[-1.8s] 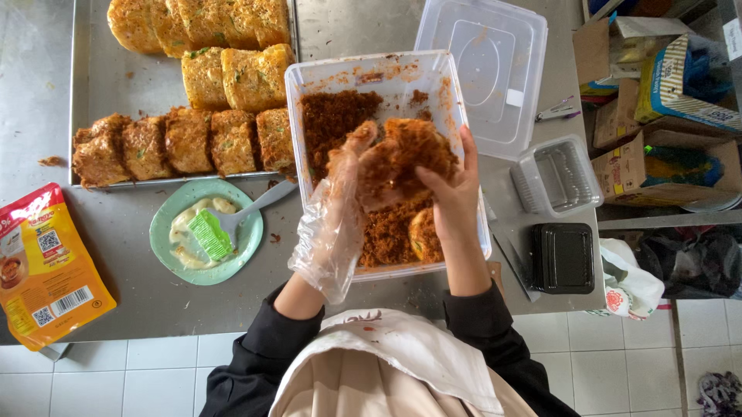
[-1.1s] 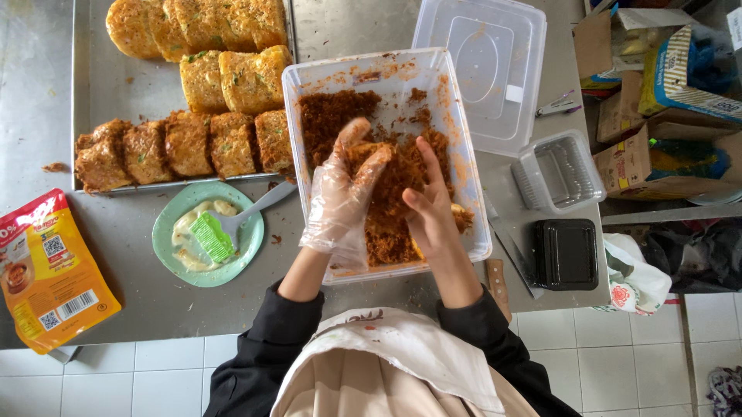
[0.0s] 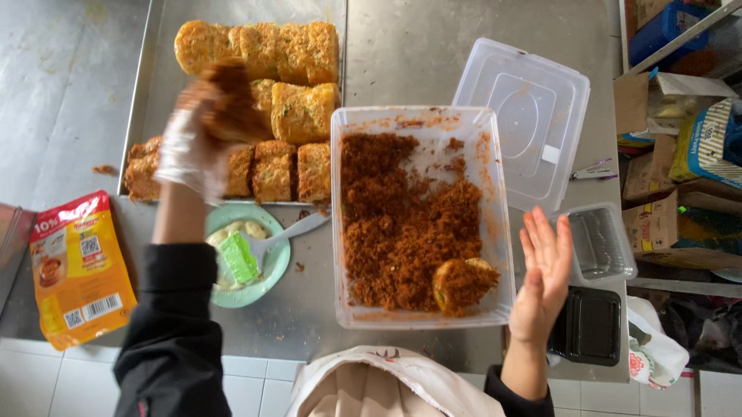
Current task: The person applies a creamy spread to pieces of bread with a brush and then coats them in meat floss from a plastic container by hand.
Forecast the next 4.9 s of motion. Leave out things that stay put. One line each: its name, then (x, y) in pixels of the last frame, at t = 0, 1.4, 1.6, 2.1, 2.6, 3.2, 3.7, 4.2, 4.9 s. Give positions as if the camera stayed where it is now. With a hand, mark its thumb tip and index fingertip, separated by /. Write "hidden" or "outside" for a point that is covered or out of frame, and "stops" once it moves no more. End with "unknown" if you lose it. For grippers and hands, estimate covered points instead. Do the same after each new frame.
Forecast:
floss-coated bread roll slice: (230, 104) (171, 113) stops
floss-coated bread roll slice: (464, 285) (464, 285) (474, 285) (480, 282) (472, 283) (478, 283) (432, 237) (414, 236) (410, 232)
left hand: (220, 105)/(220, 77) (426, 289)/(477, 233) (446, 308)/(509, 273) (460, 295)/(497, 235) (505, 289)/(467, 257) (489, 323)/(491, 266) (463, 242)/(462, 221) (429, 226)/(436, 208) (413, 210)/(421, 199)
right hand: (537, 267)/(564, 217) (529, 268)/(549, 242) (556, 294)/(580, 268) (566, 292)/(588, 268) (552, 289)/(564, 265) (553, 291)/(563, 267) (505, 263)/(512, 235) (469, 256)/(443, 225) (428, 228)/(420, 207)

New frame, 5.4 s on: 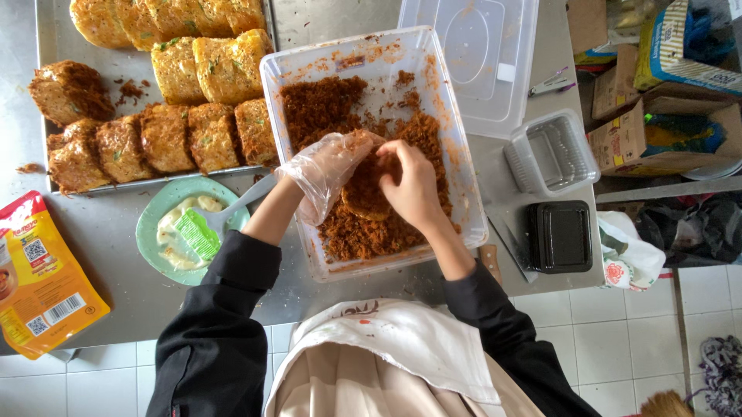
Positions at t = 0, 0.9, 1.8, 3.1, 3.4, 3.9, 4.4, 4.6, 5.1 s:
floss-coated bread roll slice: (369, 185) (371, 186) (374, 182) (337, 149) (344, 152) (357, 157) (355, 162) (355, 166) (361, 167)
left hand: (354, 162)/(376, 145) (378, 153)/(385, 143) (402, 206)/(384, 140) (319, 151)/(324, 135) (324, 172)/(315, 125) (341, 143)/(356, 137) (351, 149)/(359, 137) (345, 147)/(360, 136) (350, 148)/(367, 143)
right hand: (384, 172)/(381, 155) (384, 169)/(387, 160) (428, 172)/(424, 165) (374, 214)/(377, 193) (407, 169)/(397, 150) (364, 174)/(374, 151) (366, 172)/(374, 156) (368, 160)/(374, 140) (374, 143)/(365, 125)

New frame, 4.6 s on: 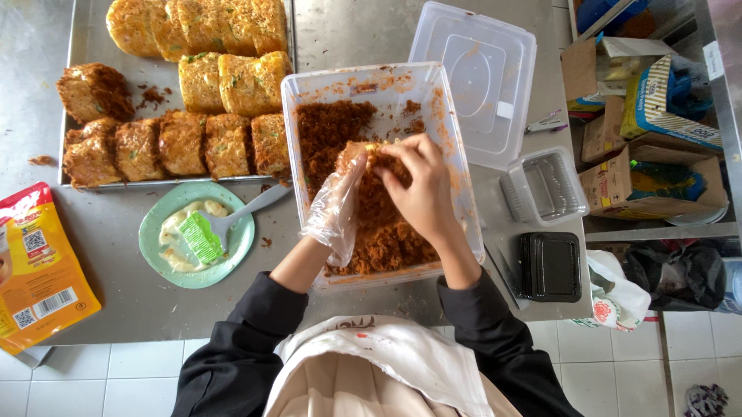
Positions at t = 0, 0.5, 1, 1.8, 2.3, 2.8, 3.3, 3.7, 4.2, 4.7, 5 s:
floss-coated bread roll slice: (369, 174) (374, 175) (374, 177) (363, 179) (374, 182) (370, 173) (391, 188) (411, 182) (336, 166) (150, 68) (164, 79)
left hand: (362, 155)/(374, 148) (365, 157)/(380, 155) (369, 159)/(379, 148) (339, 159)/(349, 165) (369, 169)/(380, 163) (369, 165)/(373, 157) (380, 181)/(388, 160) (335, 165)/(352, 143) (318, 151)/(335, 133) (127, 31)/(140, 47) (158, 69)/(120, 44)
right hand: (380, 170)/(388, 151) (389, 154)/(382, 136) (395, 147)/(402, 146) (398, 184)/(401, 161) (391, 169)/(396, 160) (378, 207)/(388, 166) (366, 231)/(439, 134) (387, 213)/(456, 143) (379, 215)/(460, 115) (462, 197)/(516, 137) (460, 193)/(501, 138)

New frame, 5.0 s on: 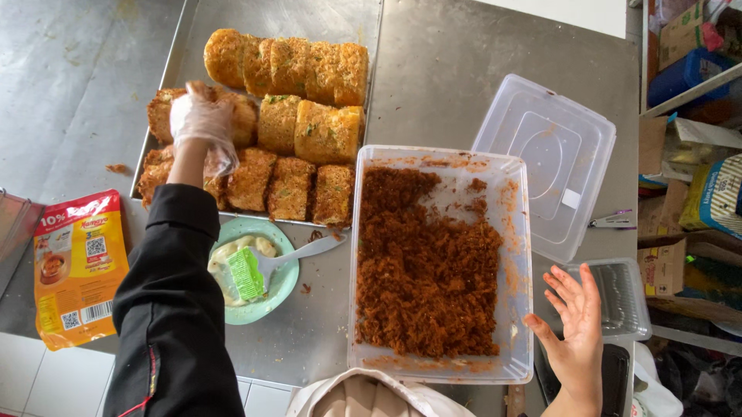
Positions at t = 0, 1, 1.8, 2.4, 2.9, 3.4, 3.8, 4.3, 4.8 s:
floss-coated bread roll slice: (235, 118) hidden (190, 132) stops
golden bread roll slice: (277, 124) (245, 103) (89, 322) (4, 376) (103, 333) (124, 312) (109, 325) (105, 331) (100, 319)
gray brush with green bristles: (274, 264) (274, 264) (274, 264) (196, 300) (162, 350) (151, 366) (177, 353) (191, 334) (181, 346)
left hand: (234, 114)/(204, 86) (270, 130)/(253, 79) (75, 345)/(78, 290) outside/(2, 332) (168, 337)/(37, 327) (179, 323)/(72, 303) (175, 330)/(43, 324) (171, 333)/(29, 346) (166, 317)/(39, 326)
right hand: (527, 315)/(583, 266) (569, 355)/(601, 317) (295, 275)/(320, 258) (190, 300)/(192, 296) (211, 344)/(228, 333) (199, 360)/(210, 354) (223, 351)/(244, 344) (231, 335)/(250, 329) (226, 341)/(239, 331)

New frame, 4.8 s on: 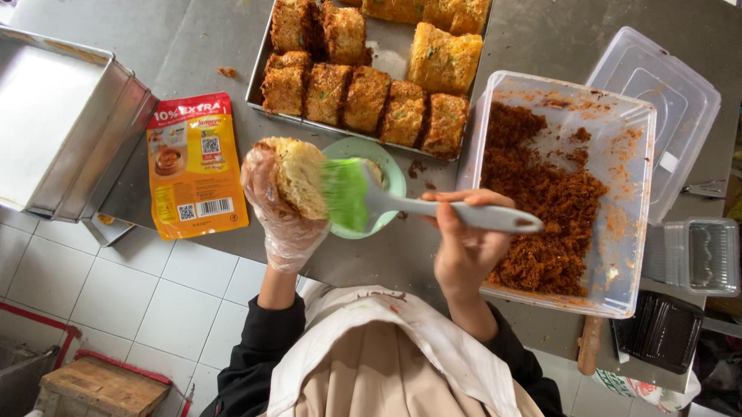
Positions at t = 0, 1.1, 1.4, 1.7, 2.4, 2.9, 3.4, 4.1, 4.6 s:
golden bread roll slice: (297, 178) (275, 197) (273, 194) (304, 201) (303, 183) (301, 197) (268, 198) (309, 183) (499, 160)
gray brush with green bristles: (401, 205) (379, 171) (390, 177) (414, 185) (398, 212) (399, 204) (389, 187) (400, 220) (705, 278)
left hand: (339, 195)/(269, 164) (273, 231)/(244, 184) (267, 225)/(235, 175) (285, 225)/(282, 157) (318, 204)/(260, 140) (304, 219)/(273, 147) (232, 218)/(251, 162) (319, 199)/(285, 148) (535, 183)/(523, 89)
right hand: (450, 206)/(471, 197) (378, 173)/(382, 168) (411, 170)/(421, 165) (449, 184)/(467, 176) (437, 210)/(455, 202) (432, 205)/(449, 204) (394, 179)/(402, 176) (441, 221)/(459, 212) outside

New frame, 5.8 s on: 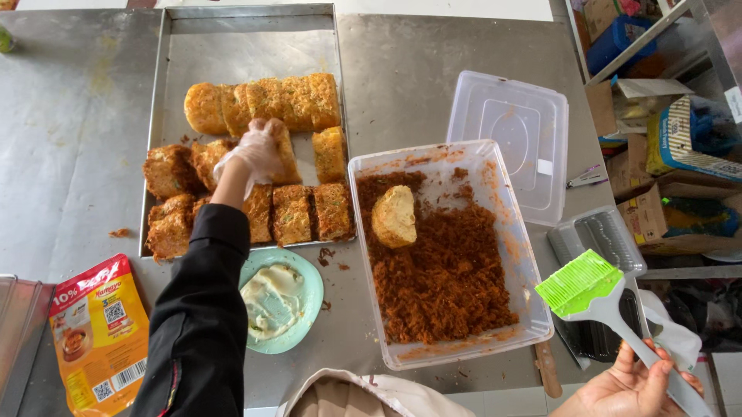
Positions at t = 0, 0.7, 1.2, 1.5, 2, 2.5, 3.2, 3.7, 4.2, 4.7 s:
golden bread roll slice: (278, 152) (136, 214) (134, 358) (169, 338) (182, 338) (192, 340) (169, 352) (186, 347) (188, 352) (200, 350)
gray brush with green bristles: (617, 323) (350, 314) (240, 323) (240, 351) (259, 343) (248, 337) (268, 347) (250, 360) (261, 353) (280, 286)
left hand: (270, 169)/(275, 120) (185, 233)/(152, 217) (189, 367)/(78, 355) (219, 341)/(120, 332) (224, 341)/(134, 336) (240, 344)/(159, 341) (215, 351)/(116, 358) (222, 355)/(134, 357) (230, 357)/(145, 357) (226, 356)/(163, 356)
right hand: (667, 358)/(667, 354) (374, 308)/(385, 302) (239, 317)/(244, 312) (284, 338)/(300, 324) (292, 333)/(311, 323) (294, 331)/(315, 317) (306, 340)/(324, 333) (285, 366)/(308, 361) (292, 349)/(311, 345) (328, 285)/(341, 272)

